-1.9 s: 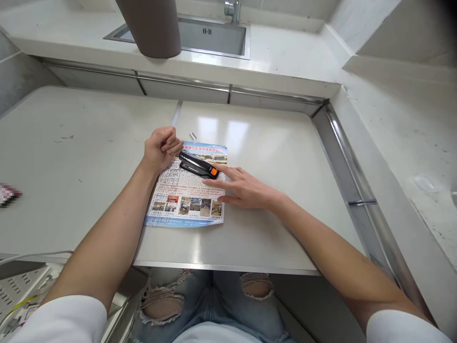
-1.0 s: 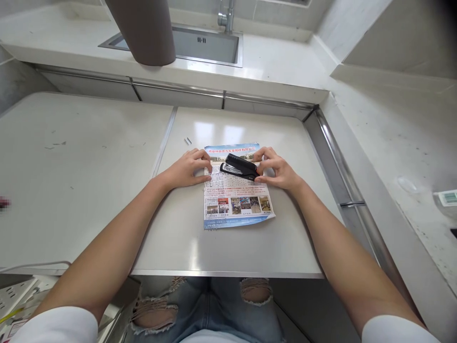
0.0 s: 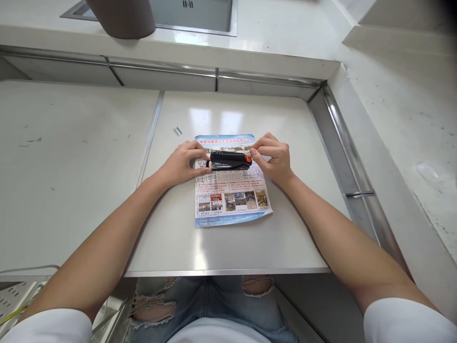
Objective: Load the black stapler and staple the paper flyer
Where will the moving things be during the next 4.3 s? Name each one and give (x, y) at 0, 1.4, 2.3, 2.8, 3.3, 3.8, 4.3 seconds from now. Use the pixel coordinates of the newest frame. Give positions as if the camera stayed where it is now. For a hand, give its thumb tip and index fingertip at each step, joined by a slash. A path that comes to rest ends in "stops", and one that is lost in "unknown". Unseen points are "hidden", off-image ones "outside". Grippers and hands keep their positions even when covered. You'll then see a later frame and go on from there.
black stapler with orange button: (230, 160) (230, 158) (240, 148) (235, 159) stops
silver strip of staples: hidden hidden hidden (204, 153) (231, 144) (253, 136) (271, 130)
left hand: (212, 171)/(208, 164) (209, 150)/(208, 150) (200, 143)/(199, 141) (206, 159)/(207, 146) (213, 182)/(213, 166) (216, 188)/(217, 173) (188, 141)/(190, 131)
right hand: (249, 148)/(249, 162) (242, 162)/(229, 162) (239, 156)/(239, 145) (231, 167)/(233, 160) (225, 186)/(207, 186) (221, 188)/(213, 194) (269, 129)/(270, 131)

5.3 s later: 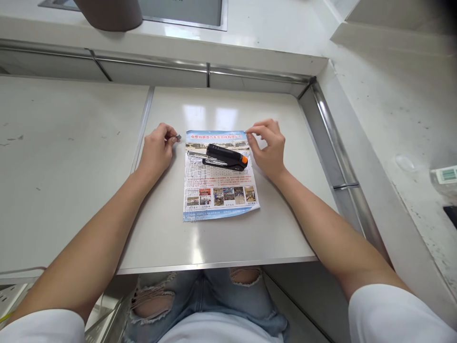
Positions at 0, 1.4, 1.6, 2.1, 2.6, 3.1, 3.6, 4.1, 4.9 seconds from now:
black stapler with orange button: (226, 157) (224, 156) (224, 156) (224, 157) (224, 157) (224, 157) (224, 157) (229, 154) (220, 168)
left hand: (176, 139)/(177, 139) (203, 158)/(208, 157) (203, 158)/(208, 157) (202, 157)/(206, 156) (200, 157)/(206, 156) (201, 157)/(205, 156) (201, 157)/(205, 156) (202, 160)/(205, 158) (208, 168)/(205, 161)
right hand: (250, 133)/(246, 134) (225, 167)/(218, 150) (225, 167)/(218, 150) (225, 167)/(218, 151) (225, 167)/(219, 150) (225, 166)/(219, 150) (226, 166)/(219, 150) (230, 161)/(225, 148) (219, 174)/(212, 160)

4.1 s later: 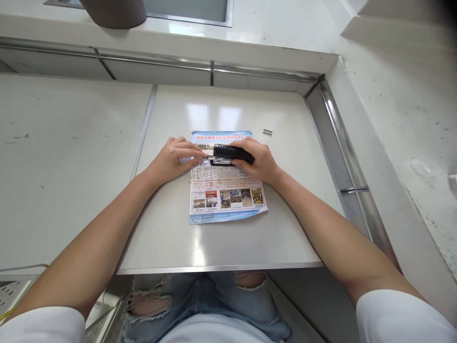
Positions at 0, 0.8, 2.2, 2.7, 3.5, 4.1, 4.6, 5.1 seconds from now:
black stapler with orange button: (232, 154) (222, 170) (255, 142) (252, 144) (252, 141) (207, 168) (246, 170) (266, 172)
printed paper flyer: (226, 178) (226, 178) (208, 192) (208, 193) (208, 191) (207, 198) (251, 190) (265, 192)
left hand: (203, 161)/(207, 159) (210, 169)/(207, 162) (192, 167)/(208, 156) (191, 167)/(206, 157) (192, 164)/(205, 155) (178, 134)/(188, 132) (184, 139)/(190, 137) (176, 137)/(180, 147)
right hand: (233, 161)/(227, 148) (221, 175)/(214, 161) (256, 147)/(245, 129) (258, 146)/(241, 135) (262, 150)/(245, 133) (219, 172)/(201, 151) (255, 175)/(239, 158) (318, 152)/(313, 167)

